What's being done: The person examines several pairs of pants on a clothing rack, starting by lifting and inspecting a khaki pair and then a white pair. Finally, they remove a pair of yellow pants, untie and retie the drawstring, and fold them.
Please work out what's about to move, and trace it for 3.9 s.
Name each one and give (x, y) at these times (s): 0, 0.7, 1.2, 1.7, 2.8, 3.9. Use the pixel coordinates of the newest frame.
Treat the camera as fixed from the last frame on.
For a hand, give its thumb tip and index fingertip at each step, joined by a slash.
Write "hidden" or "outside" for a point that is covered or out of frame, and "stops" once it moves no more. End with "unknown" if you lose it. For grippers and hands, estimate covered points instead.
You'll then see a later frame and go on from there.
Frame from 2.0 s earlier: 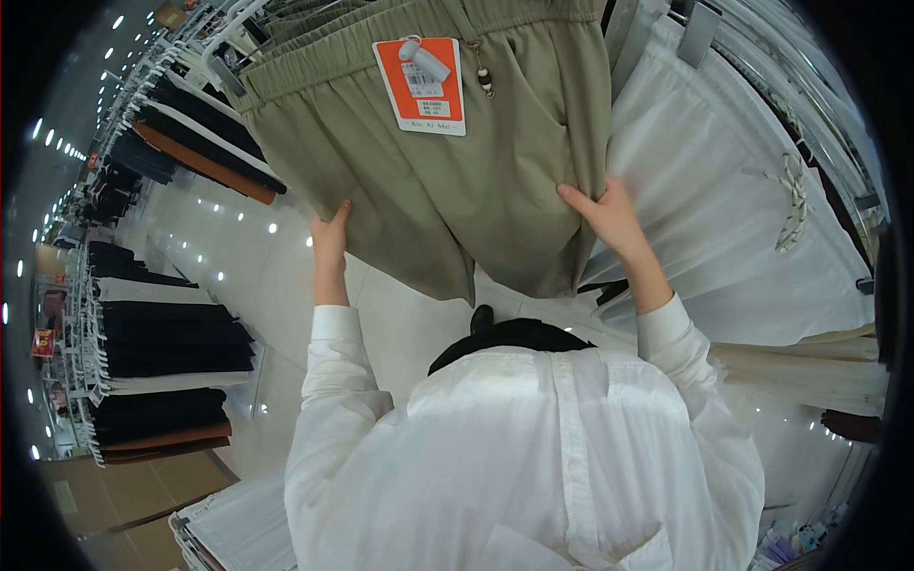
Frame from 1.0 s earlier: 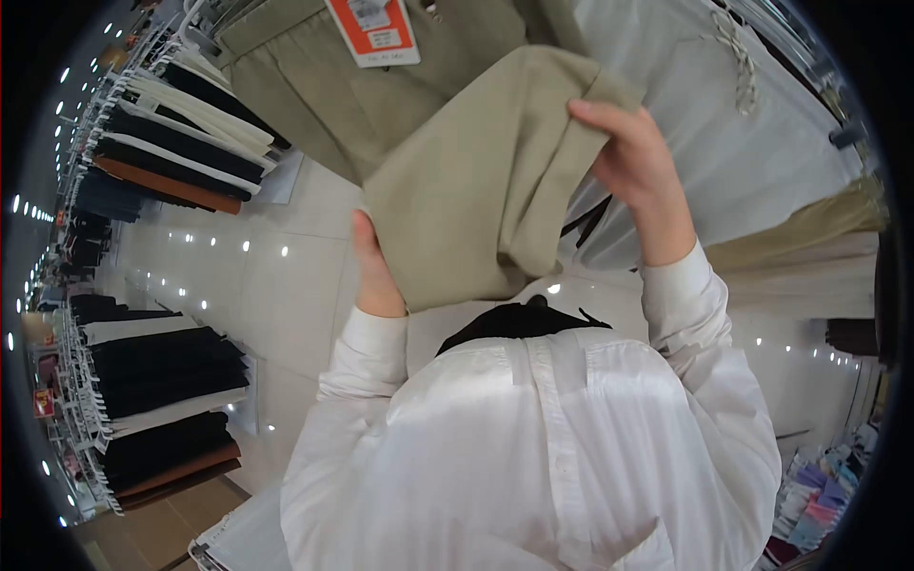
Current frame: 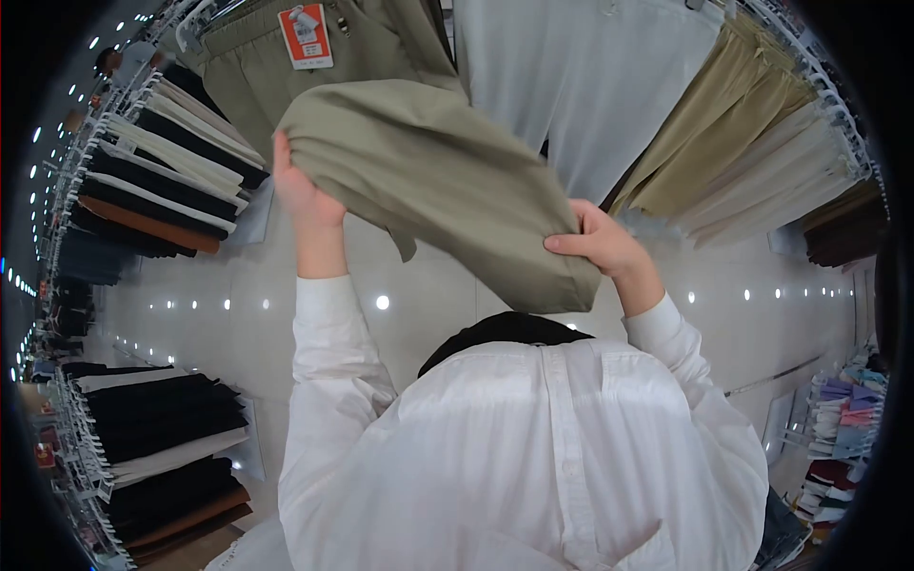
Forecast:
olive khaki pants with orange tag: (400, 136) (482, 122) (478, 115) (407, 90) outside outside
white drawstring pants: (578, 86) (578, 86) (578, 86) (578, 86) (605, 90) (615, 99)
dark brown pants: hidden (633, 183) (633, 183) (633, 183) (549, 31) (561, 22)
left hand: (278, 136)/(313, 108) (523, 209)/(513, 186) (490, 194)/(471, 180) (467, 182)/(453, 171) outside (596, 15)/outside
right hand: (546, 239)/(526, 218) (640, 254)/(615, 233) (645, 259)/(635, 250) (676, 145)/(671, 128) outside outside

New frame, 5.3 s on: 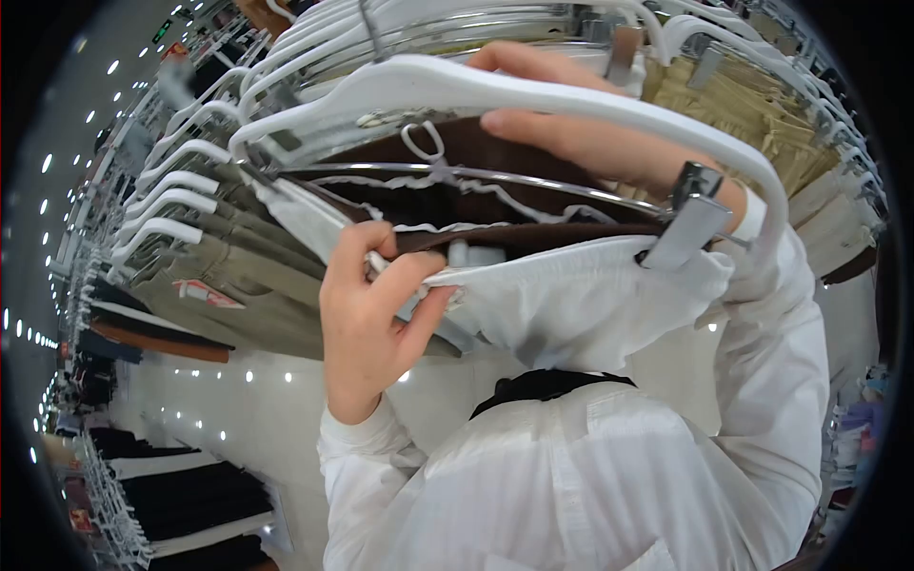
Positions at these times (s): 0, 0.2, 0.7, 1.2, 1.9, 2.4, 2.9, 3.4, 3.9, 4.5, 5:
white drawstring pants: (536, 303) (537, 306) (540, 285) (496, 278) (485, 295) (525, 362) (541, 419) stops
dark brown pants: (493, 178) (511, 241) (505, 214) (473, 189) (556, 311) (585, 361) (600, 377) (566, 365) (540, 379) (539, 373) (566, 380)
left hand: (440, 293)/(427, 268) (433, 296)/(425, 268) (441, 251)/(438, 220) (427, 244)/(386, 185) (579, 358)/(548, 326) (564, 422)/(549, 414) outside/(611, 570) unknown
right hand: (485, 125)/(464, 93) (475, 217)/(438, 204) (604, 212)/(559, 227) (554, 299)/(549, 271) (573, 295)/(558, 288) (592, 333)/(582, 307) (595, 363)/(585, 342) (553, 361)/(553, 344) (521, 363)/(519, 351) (526, 354)/(526, 344) (544, 357)/(544, 352)

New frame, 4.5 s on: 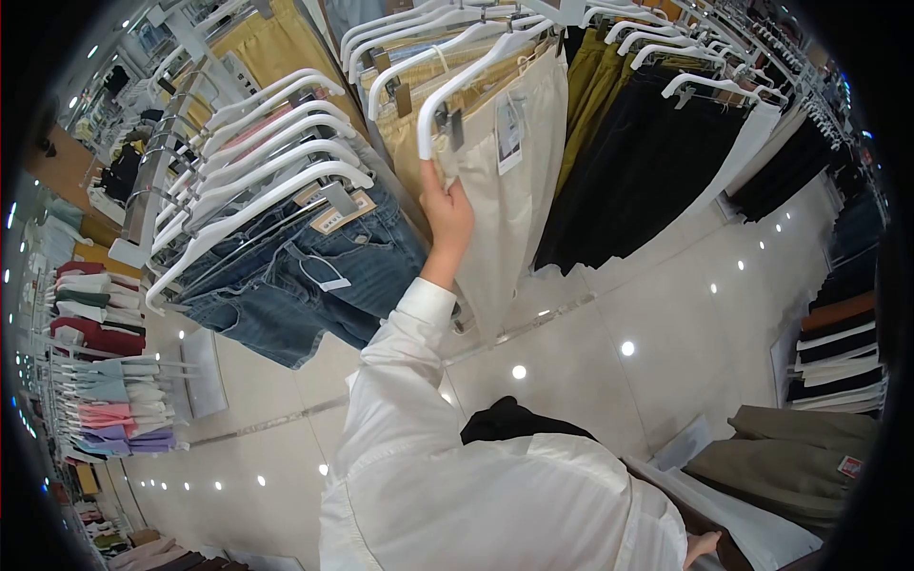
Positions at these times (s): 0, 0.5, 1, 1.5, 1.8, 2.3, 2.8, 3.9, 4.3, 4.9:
white drawstring pants: (743, 517) (743, 517) (743, 517) (778, 545) (783, 537) (752, 567) outside outside outside outside
dark brown pants: (693, 517) (676, 523) (709, 557) (733, 570) outside outside hidden hidden hidden hidden
left hand: (456, 175)/(433, 149) (428, 164)/(390, 151) (738, 399)/(749, 399) unknown
right hand: (720, 531)/(710, 531) (712, 537)/(704, 535) (709, 549)/(697, 548) (696, 565)/(700, 560) outside unknown

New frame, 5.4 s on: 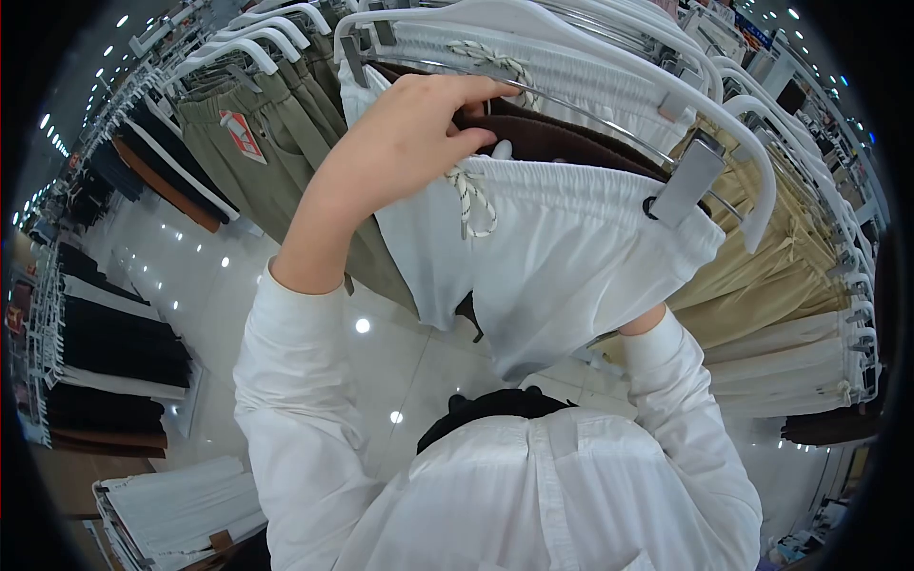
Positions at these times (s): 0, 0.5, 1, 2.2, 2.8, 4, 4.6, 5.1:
white drawstring pants: (528, 250) (519, 239) (530, 259) (522, 262) (529, 264) (499, 256) (516, 261) (525, 265)
dark brown pants: (543, 140) (536, 133) (546, 144) (536, 145) (547, 144) (542, 367) (530, 145) (543, 142)
left hand: (477, 136)/(506, 91) (475, 124)/(487, 95) (477, 148)/(487, 135) (476, 126)/(494, 109) (469, 124)/(500, 112) (463, 157)/(460, 134) (469, 177)/(484, 146) (473, 181)/(495, 130)
right hand: (607, 207)/(572, 158) (600, 202)/(574, 151) (598, 209)/(581, 155) (594, 209)/(598, 157) (595, 209)/(607, 159) (577, 262)/(584, 238) (596, 288)/(603, 260) (669, 231)/(667, 205)

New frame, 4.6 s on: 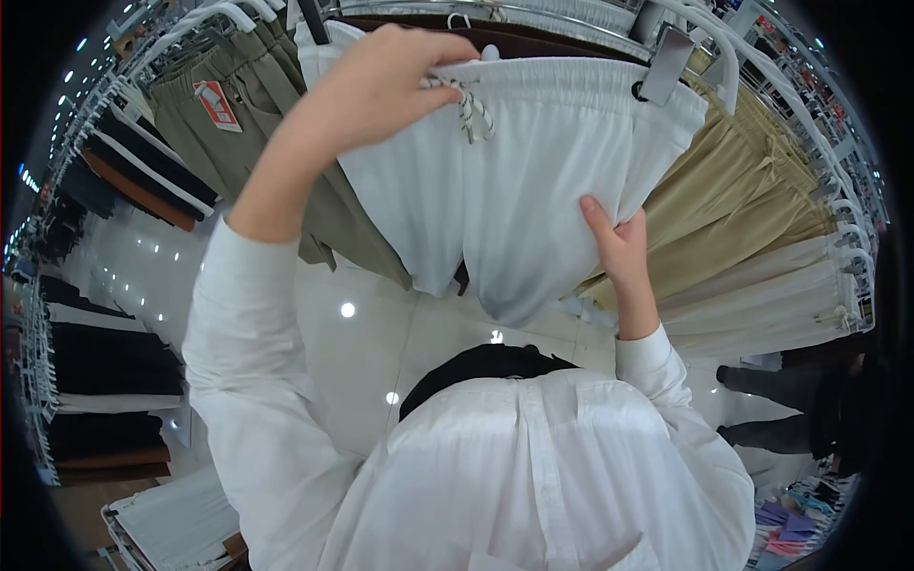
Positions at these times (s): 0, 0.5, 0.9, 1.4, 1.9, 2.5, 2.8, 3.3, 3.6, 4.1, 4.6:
white drawstring pants: (507, 171) (518, 167) (529, 158) (530, 154) (539, 152) (540, 158) (532, 155) (526, 158) (493, 163) (460, 163) (490, 170)
dark brown pants: (514, 40) (502, 52) (493, 68) (478, 69) (475, 78) (471, 66) (474, 57) (498, 35) (562, 233) stops
left hand: (455, 88)/(467, 61) (459, 89)/(477, 45) (449, 35)/(449, 22) (451, 50)/(449, 7) (446, 52)/(460, 11) (448, 45)/(443, 26) (455, 39)/(453, 35) (461, 52)/(499, 0) (435, 80)/(478, 25) (414, 65)/(402, 37) (391, 75)/(407, 69)
right hand: (589, 198)/(591, 173) (653, 138)/(646, 118) (631, 148)/(613, 109) (580, 160)/(576, 110) (576, 154)/(566, 115) (593, 99)/(579, 79) (600, 84)/(592, 61) (624, 94)/(638, 70) (652, 183)/(694, 159) (500, 81)/(512, 47) (572, 107)/(571, 84)

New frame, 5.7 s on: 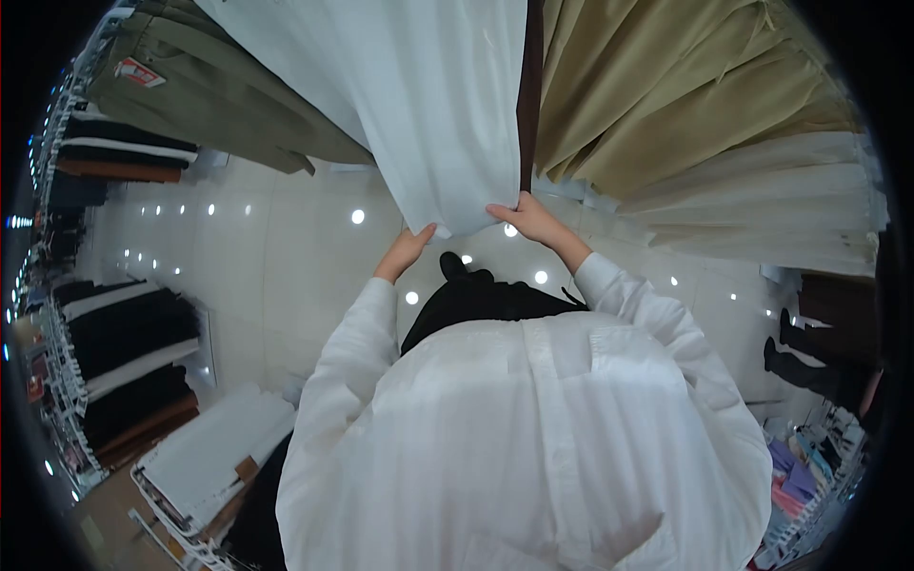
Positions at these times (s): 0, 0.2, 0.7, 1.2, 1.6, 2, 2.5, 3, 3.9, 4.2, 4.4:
white drawstring pants: (428, 93) (436, 134) (426, 242) (437, 275) (403, 284) (429, 278) (422, 279) (419, 282) (378, 251) (398, 236) (401, 248)
left hand: (437, 226)/(432, 218) (383, 240)/(400, 230) (347, 264)/(396, 230) (354, 345)/(414, 299) (261, 312)/(383, 274) (389, 343)/(446, 299) (405, 344)/(407, 291) (426, 401)/(379, 306) (419, 371)/(434, 349) (376, 330)/(414, 307) (361, 314)/(411, 306)
right hand: (489, 209)/(486, 205) (519, 179)/(505, 178) (493, 371)/(443, 323) (554, 311)/(514, 274) (536, 370)/(482, 312) (500, 355)/(489, 297) (495, 386)/(508, 300) (514, 382)/(524, 302) (503, 404)/(593, 305) (534, 352)/(525, 332) (534, 336)/(504, 334)

